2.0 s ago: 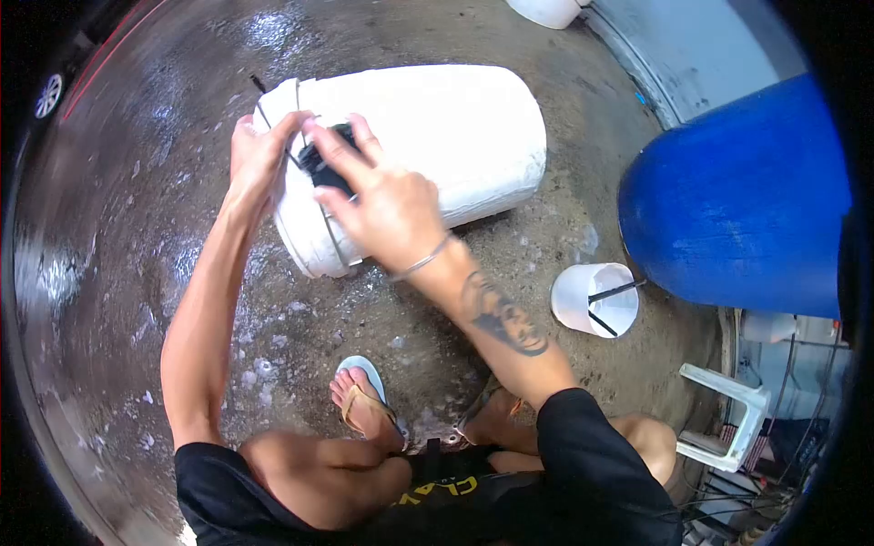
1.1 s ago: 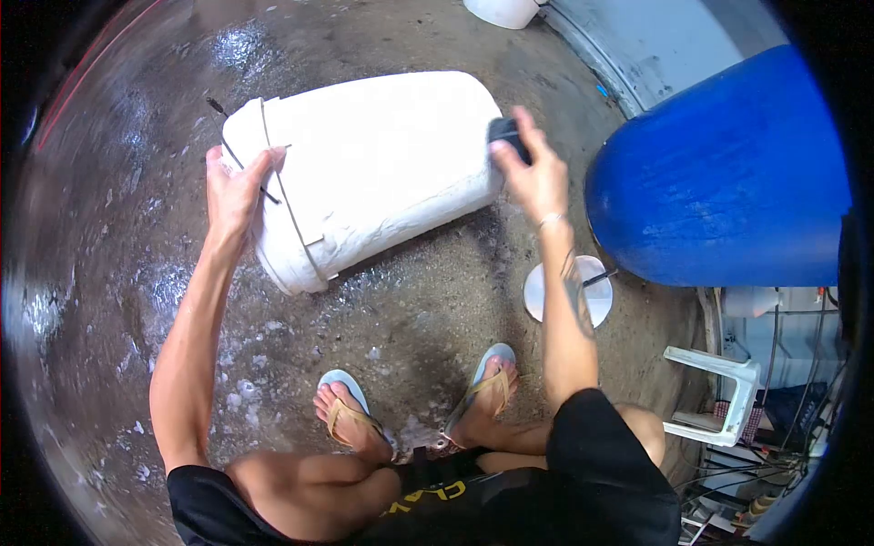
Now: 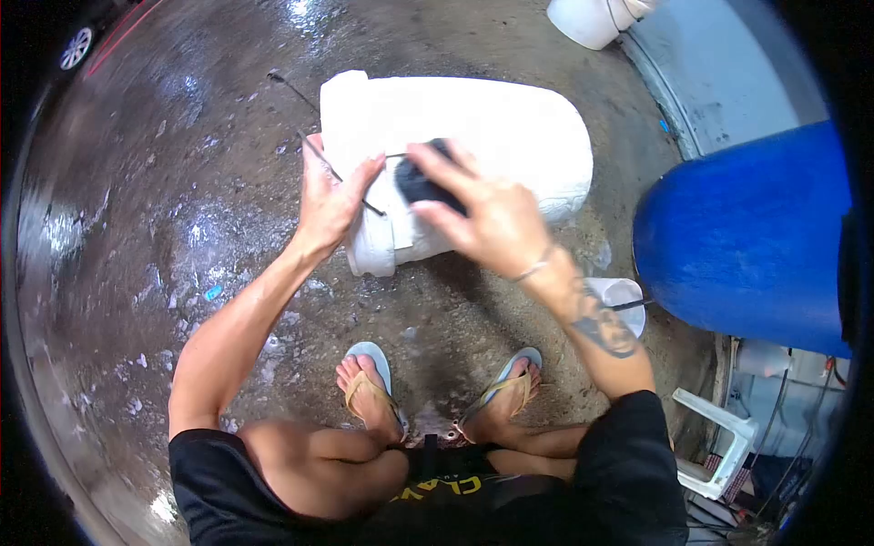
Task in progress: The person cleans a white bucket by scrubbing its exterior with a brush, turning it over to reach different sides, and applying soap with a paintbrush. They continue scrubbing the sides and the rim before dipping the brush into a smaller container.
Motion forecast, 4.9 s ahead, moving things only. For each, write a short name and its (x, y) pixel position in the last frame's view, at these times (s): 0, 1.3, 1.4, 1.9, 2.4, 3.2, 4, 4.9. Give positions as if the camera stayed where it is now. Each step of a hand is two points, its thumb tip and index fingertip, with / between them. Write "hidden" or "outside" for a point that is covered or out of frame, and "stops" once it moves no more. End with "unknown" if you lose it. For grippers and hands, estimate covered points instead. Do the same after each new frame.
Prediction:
large white bucket: (451, 164) (443, 169) (442, 169) (445, 163) (451, 162) (464, 158) (467, 159) (502, 116)
black scrub brush: (432, 179) (401, 96) (418, 89) (480, 81) (489, 99) (450, 117) (639, 174) (611, 317)
left hand: (379, 154)/(344, 136) (373, 151)/(343, 136) (380, 165)/(346, 145) (379, 173)/(348, 151) (375, 152)/(349, 135) (361, 132)/(343, 122) (359, 134)/(308, 128) (426, 80)/(388, 60)
right hand: (428, 204)/(419, 147) (395, 113)/(368, 69) (403, 95)/(382, 55) (462, 86)/(457, 48) (477, 108)/(479, 66) (451, 143)/(453, 99) (632, 174)/(649, 145) (612, 329)/(612, 305)

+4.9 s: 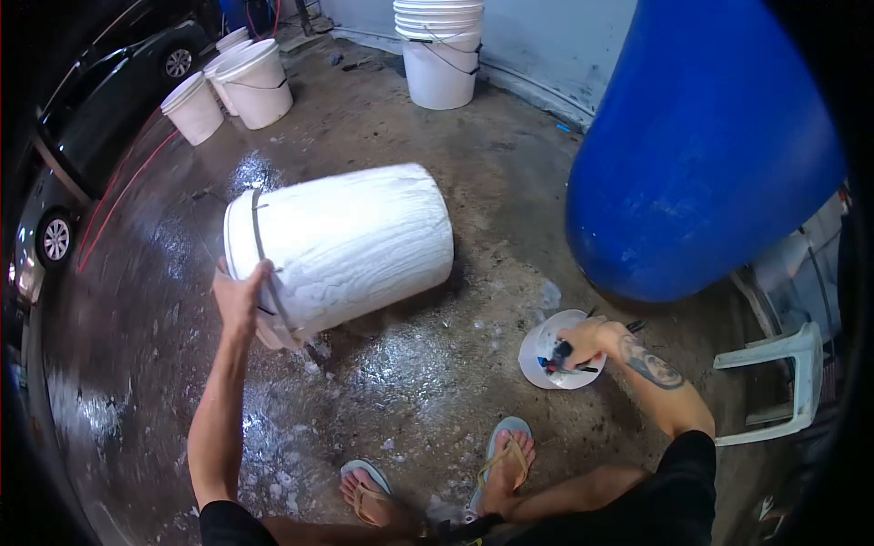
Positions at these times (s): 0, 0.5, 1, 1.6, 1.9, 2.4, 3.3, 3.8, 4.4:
black scrub brush: (565, 352) (559, 363) (551, 359) (561, 340) (569, 338) (429, 207) (326, 298) (381, 234) (381, 221)
left hand: (265, 260)/(245, 254) (247, 306)/(260, 319) (254, 260)/(235, 272) (297, 281)/(279, 275) (277, 255)/(250, 262) (278, 234)/(257, 243) (263, 218)/(268, 225) (267, 231)/(269, 236) (276, 248)/(274, 251)
right hand: (568, 365)/(564, 339) (562, 368)/(560, 356) (554, 373)/(555, 347) (573, 374)/(571, 345) (578, 354)/(583, 330) (420, 220)/(433, 177) (327, 318)/(330, 276) (375, 243)/(386, 204) (372, 231)/(386, 197)

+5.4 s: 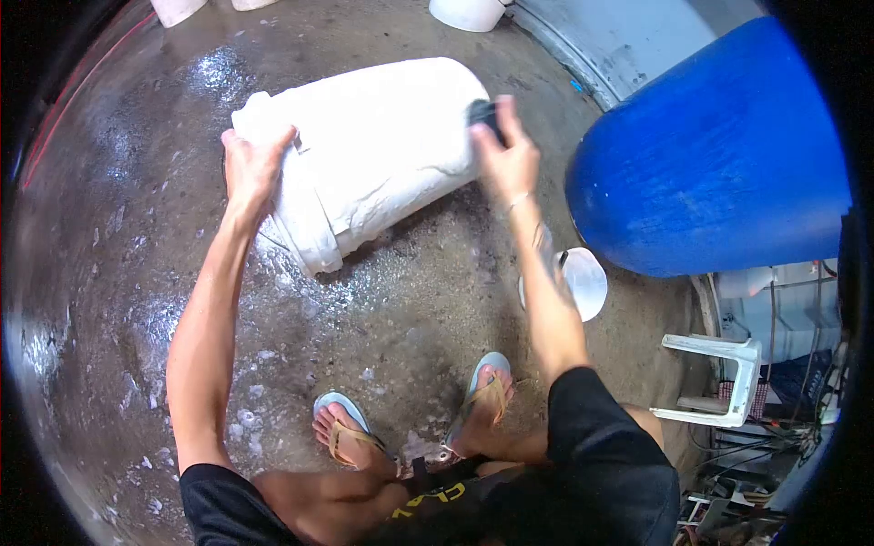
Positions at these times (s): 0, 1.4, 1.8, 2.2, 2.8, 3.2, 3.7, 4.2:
large white bucket: (369, 154) (361, 154) (356, 157) (357, 158) (346, 162) (348, 164) (346, 173) (357, 166)
black scrub brush: (486, 123) (347, 194) (337, 154) (335, 120) (368, 112) (359, 86) (309, 117) (325, 153)
left hand: (285, 128)/(276, 132) (302, 136)/(265, 127) (302, 138)/(260, 123) (303, 135)/(271, 132) (302, 141)/(260, 133) (279, 142)/(266, 148) (267, 168)/(269, 170) (267, 162)/(274, 165)
right hand: (477, 125)/(503, 98) (352, 221)/(335, 168) (346, 177)/(325, 130) (329, 144)/(328, 91) (364, 135)/(351, 88) (348, 101)/(352, 64) (300, 137)/(285, 90) (324, 176)/(318, 127)

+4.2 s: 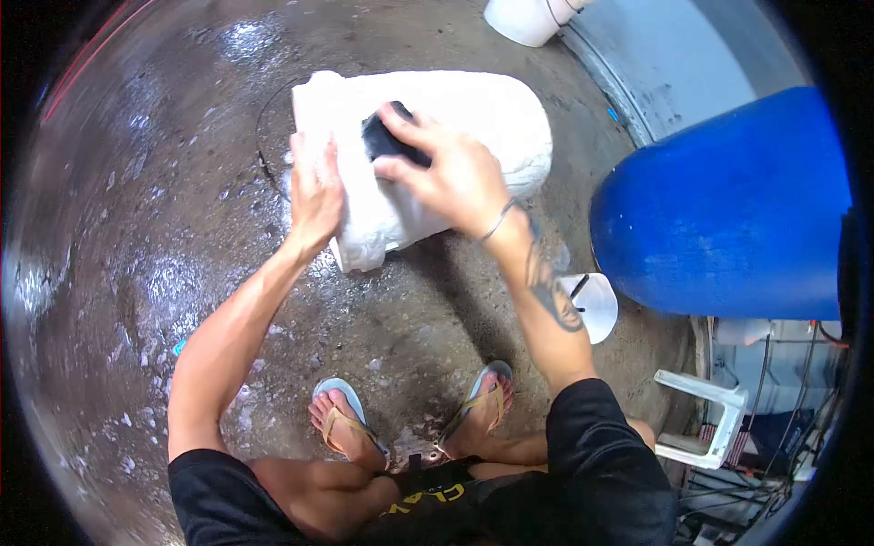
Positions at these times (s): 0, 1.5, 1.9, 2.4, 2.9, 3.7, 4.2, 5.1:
large white bucket: (417, 157) (442, 175) (438, 181) (446, 187) (449, 178) (440, 179) (447, 157) (360, 155)
black scrub brush: (393, 138) (503, 116) (486, 106) (391, 115) (459, 126) (431, 86) (434, 160) (596, 317)
left hand: (327, 135)/(330, 139) (362, 214)/(351, 206) (371, 231)/(356, 222) (371, 243)/(357, 234) (364, 228)/(350, 217) (362, 207)/(345, 193) (357, 156)/(351, 158) (261, 45)/(246, 39)
right hand: (389, 161)/(389, 111) (490, 130)/(494, 98) (479, 118)/(477, 84) (392, 120)/(390, 73) (460, 134)/(462, 90) (414, 96)/(420, 59) (450, 171)/(461, 128) (599, 328)/(600, 304)

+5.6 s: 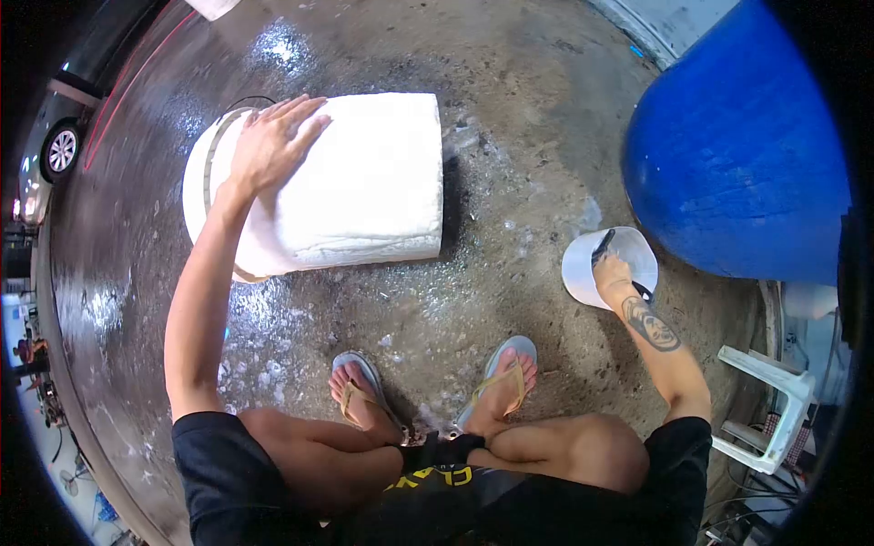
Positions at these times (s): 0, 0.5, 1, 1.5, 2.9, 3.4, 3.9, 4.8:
large white bucket: (317, 184) (315, 197) (312, 197) (311, 202) (303, 274) (323, 217) (322, 194) (337, 193)
black scrub brush: (608, 268) (390, 248) (332, 219) (382, 157) (384, 164) (624, 194) (640, 295) (597, 259)
left hand: (325, 121)/(317, 98) (345, 138)/(335, 101) (351, 146)/(345, 107) (357, 157)/(352, 115) (367, 335)/(357, 285) (219, 192)/(178, 176) (211, 153)/(177, 144) (235, 115)/(205, 113)
right hand: (593, 270)/(604, 262) (509, 266)/(495, 186) (451, 265)/(425, 205) (433, 191)/(420, 119) (409, 167)/(411, 154) (640, 236)/(644, 195) (616, 275)/(611, 263) (597, 240)/(597, 248)

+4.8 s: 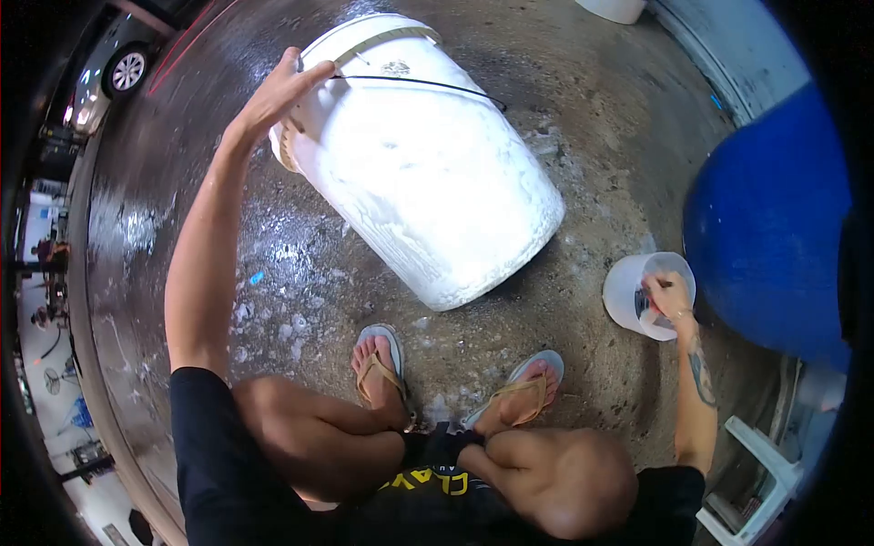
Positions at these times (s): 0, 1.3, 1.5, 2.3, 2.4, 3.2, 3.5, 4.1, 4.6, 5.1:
large white bucket: (417, 164) (376, 184) (369, 188) (363, 194) (363, 194) (397, 177) (387, 172) (391, 182) (375, 187) (370, 191)
paintbrush with black handle and red band: (655, 293) (355, 79) (346, 74) (299, 123) (299, 111) (708, 300) (651, 301) (660, 248) (272, 151) (263, 135)
left hand: (333, 61)/(298, 54) (282, 131)/(269, 129) (277, 141)/(266, 140) (274, 149)/(261, 145) (273, 149)/(261, 146) (299, 95)/(286, 83) (279, 85)/(270, 78) (275, 89)/(267, 92) (270, 101)/(269, 96) (272, 99)/(270, 100)
right hand: (649, 276)/(647, 285) (343, 79)/(349, 89) (330, 73)/(326, 87) (288, 126)/(295, 126) (298, 117)/(305, 118) (689, 301)/(691, 302) (641, 308)/(642, 294) (730, 318)/(707, 282) (326, 139)/(331, 156) (270, 132)/(288, 136)

